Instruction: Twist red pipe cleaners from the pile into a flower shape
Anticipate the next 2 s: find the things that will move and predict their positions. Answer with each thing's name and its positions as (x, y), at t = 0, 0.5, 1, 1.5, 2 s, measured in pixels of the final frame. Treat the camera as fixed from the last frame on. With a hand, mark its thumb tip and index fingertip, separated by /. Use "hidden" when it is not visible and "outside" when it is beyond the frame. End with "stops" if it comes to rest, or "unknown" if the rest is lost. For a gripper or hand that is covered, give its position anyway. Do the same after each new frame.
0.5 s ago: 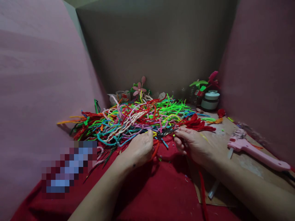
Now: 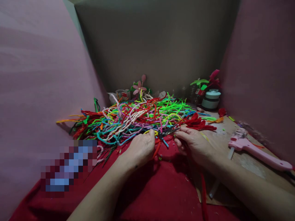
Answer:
scissors with yellow and red handles: (159, 136) (161, 138) (153, 130) (146, 135) (143, 140)
long red pipe cleaner: (201, 172) (203, 172) (207, 166) (193, 171) (148, 164)
left hand: (152, 143)/(152, 139) (154, 145)/(155, 142) (148, 137)/(147, 135) (149, 133)/(147, 127) (178, 148)/(185, 149)
right hand: (174, 134)/(179, 140) (174, 135)/(177, 140) (175, 131)/(175, 132) (175, 130)/(174, 129) (182, 125)/(185, 126)

